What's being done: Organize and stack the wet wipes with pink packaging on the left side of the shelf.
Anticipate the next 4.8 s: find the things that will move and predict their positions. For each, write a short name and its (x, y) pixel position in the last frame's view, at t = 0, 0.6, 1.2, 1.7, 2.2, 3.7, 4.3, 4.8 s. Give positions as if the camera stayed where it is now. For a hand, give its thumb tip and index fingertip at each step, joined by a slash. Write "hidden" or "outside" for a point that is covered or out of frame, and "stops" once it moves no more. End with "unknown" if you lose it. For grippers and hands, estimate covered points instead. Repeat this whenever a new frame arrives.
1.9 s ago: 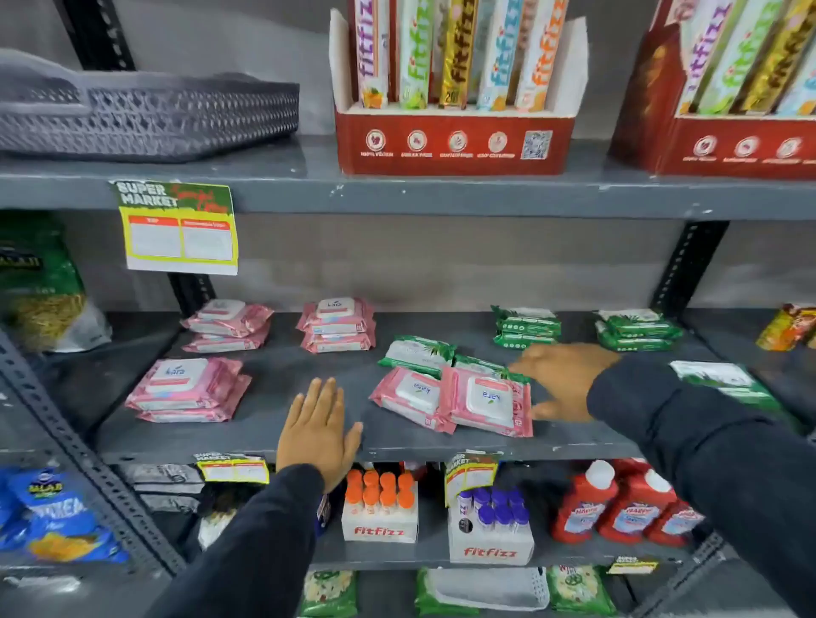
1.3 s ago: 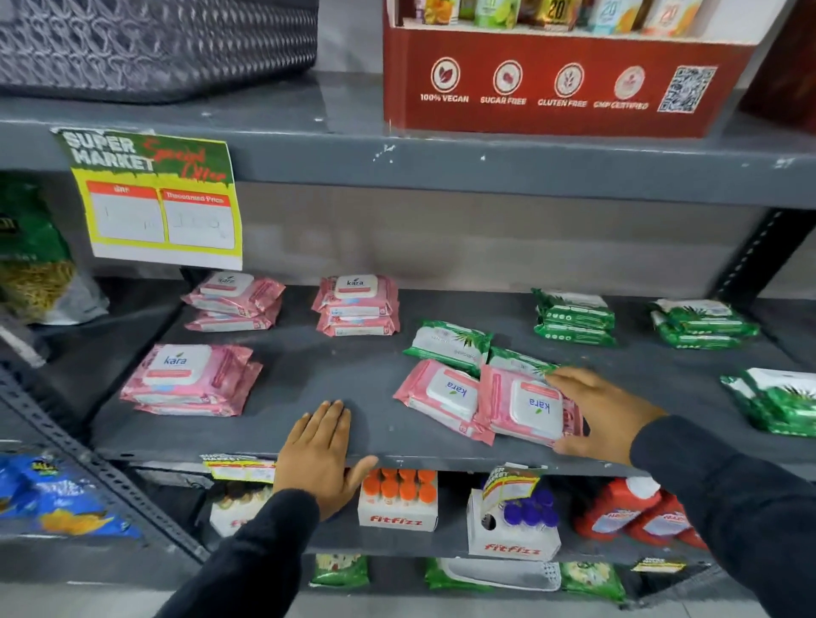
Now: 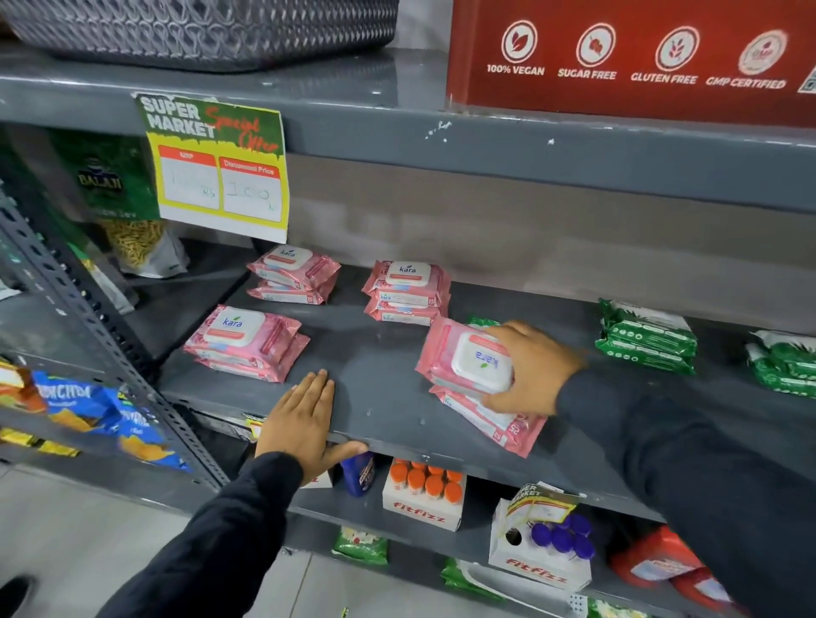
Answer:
pink wet wipes pack: (472, 361) (381, 376) (383, 378) (385, 381) (382, 372) (386, 392) stops
pink wet wipes pack: (495, 418) (495, 418) (495, 418) (495, 418) (495, 418) (496, 395) (382, 355) (382, 356)
left hand: (365, 444)/(322, 396) (366, 443)/(322, 374) stops
right hand: (475, 403)/(473, 339) (393, 408)/(398, 359) (415, 352)/(365, 350) (405, 363)/(357, 371) (378, 398)/(393, 354) (498, 423)/(508, 377) (383, 383)/(394, 334) (381, 359)/(386, 303)

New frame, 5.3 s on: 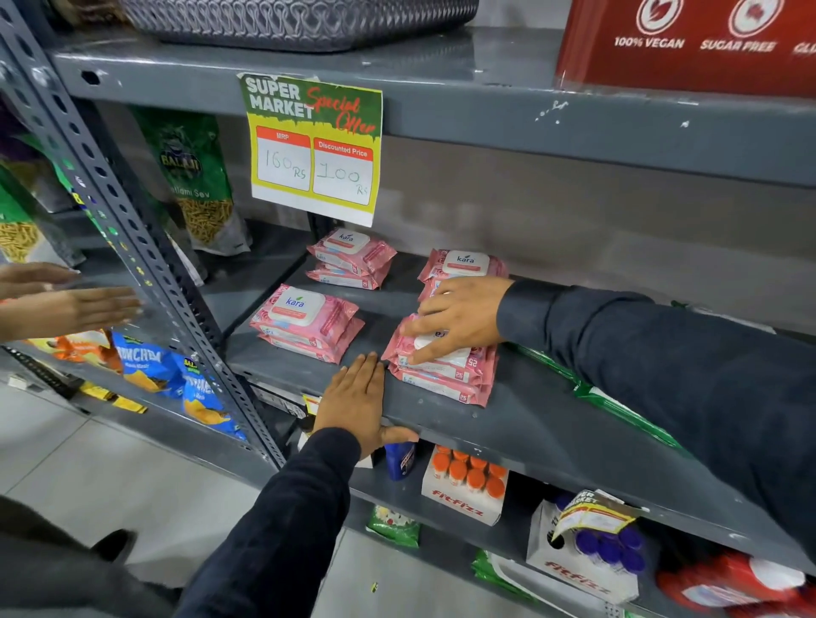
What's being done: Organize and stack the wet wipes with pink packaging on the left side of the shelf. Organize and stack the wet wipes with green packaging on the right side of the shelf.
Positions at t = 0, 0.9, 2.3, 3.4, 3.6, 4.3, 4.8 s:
green wet wipes pack: (631, 418) (631, 418) (631, 418) (795, 449) (802, 450) outside outside
left hand: (419, 435)/(378, 359) (418, 435)/(379, 358) (420, 434)/(378, 358) (591, 501)/(546, 401) (593, 500)/(547, 402) (570, 483)/(549, 403) (586, 490)/(550, 402)
right hand: (458, 327)/(406, 348) (432, 358)/(455, 315) (594, 343)/(619, 308) (640, 433)/(657, 364) (644, 433)/(655, 366) (771, 501)/(768, 421) (766, 491)/(764, 398)

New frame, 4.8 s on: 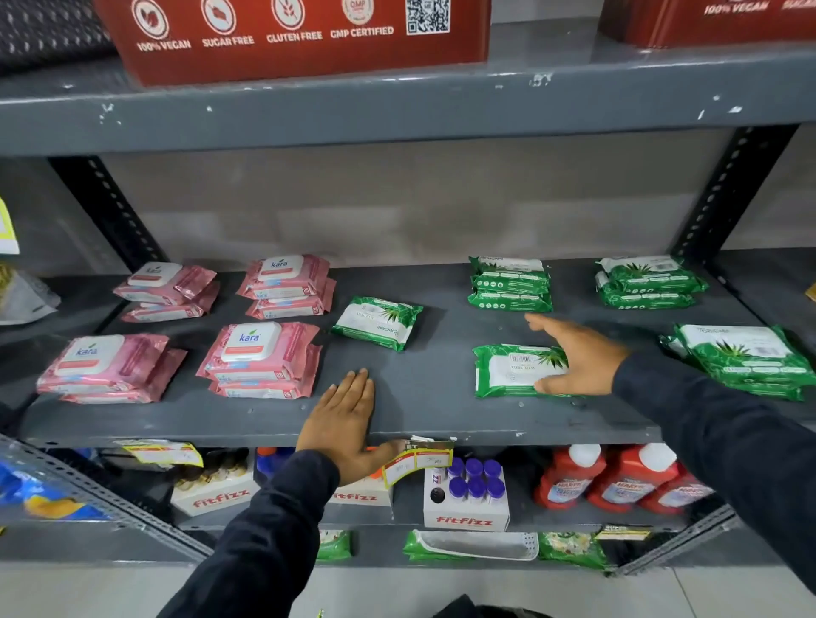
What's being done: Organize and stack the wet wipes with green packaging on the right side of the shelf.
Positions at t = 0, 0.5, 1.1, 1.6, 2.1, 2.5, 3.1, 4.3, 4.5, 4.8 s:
green wet wipes pack: (524, 370) (528, 373) (524, 378) (515, 369) (518, 366) (526, 386) stops
green wet wipes pack: (377, 321) (377, 321) (377, 321) (377, 321) (377, 321) (377, 321) (376, 322) (516, 353) stops
right hand: (535, 390)/(526, 317) (501, 380)/(526, 312) (570, 368)/(516, 335) (532, 389)/(516, 332) (525, 392)/(526, 332) (422, 341)/(424, 290) (383, 343)/(381, 289) (525, 383)/(514, 310) (513, 377)/(511, 302) (485, 350)/(531, 304)

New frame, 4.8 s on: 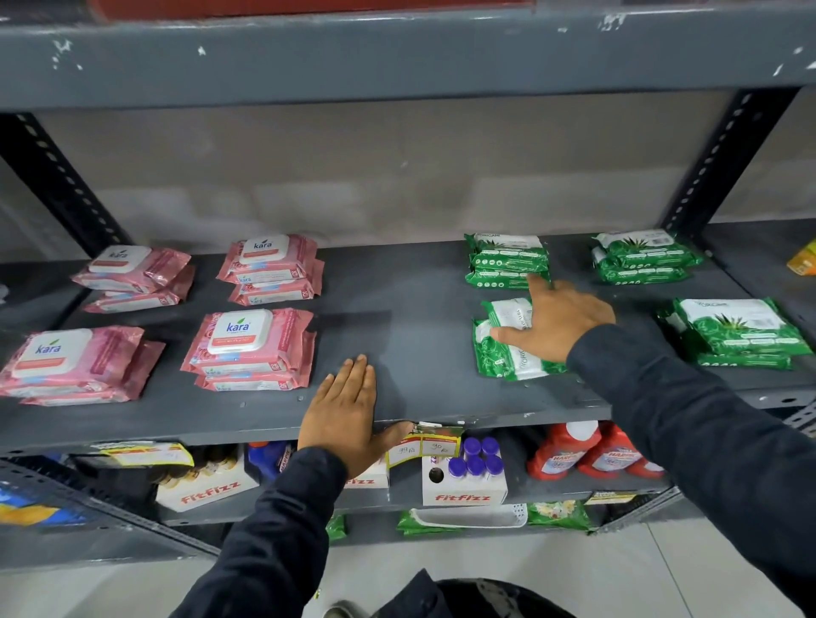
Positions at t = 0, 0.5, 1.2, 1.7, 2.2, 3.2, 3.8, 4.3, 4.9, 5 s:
left hand: (409, 421)/(367, 362) (408, 421)/(369, 360) (408, 421)/(368, 361) (407, 421)/(368, 361) (409, 421)/(367, 362) (410, 421)/(368, 359) (410, 420)/(366, 361) (487, 371)/(445, 341) (443, 414)/(407, 365) (442, 419)/(406, 368)
right hand: (492, 331)/(534, 281) (575, 317)/(490, 326) (527, 363)/(515, 310) (527, 367)/(521, 295) (565, 388)/(580, 290) (561, 379)/(576, 301) (578, 390)/(591, 297) (574, 384)/(586, 314) (493, 372)/(505, 310) (490, 376)/(505, 312)

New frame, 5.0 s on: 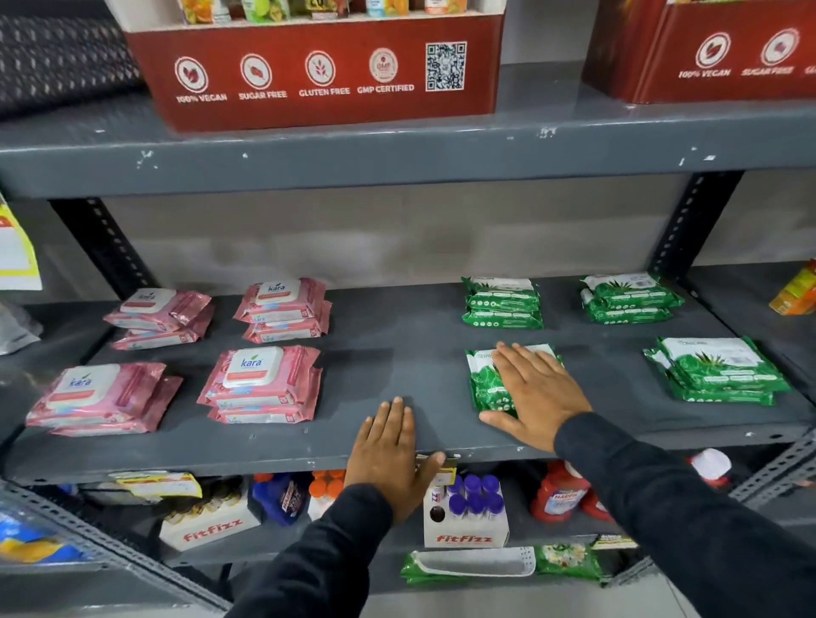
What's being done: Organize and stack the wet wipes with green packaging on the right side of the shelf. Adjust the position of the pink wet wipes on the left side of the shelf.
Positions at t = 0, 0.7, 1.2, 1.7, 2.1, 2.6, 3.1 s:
left hand: (438, 452)/(405, 403) (439, 452)/(406, 401) (424, 427)/(394, 378) (282, 358)/(263, 341) (286, 362)/(267, 347) (121, 355)/(107, 351) (129, 368)/(119, 377)
right hand: (483, 410)/(497, 350) (655, 345)/(695, 338) (642, 318)/(670, 323) (369, 422)/(382, 386) stops

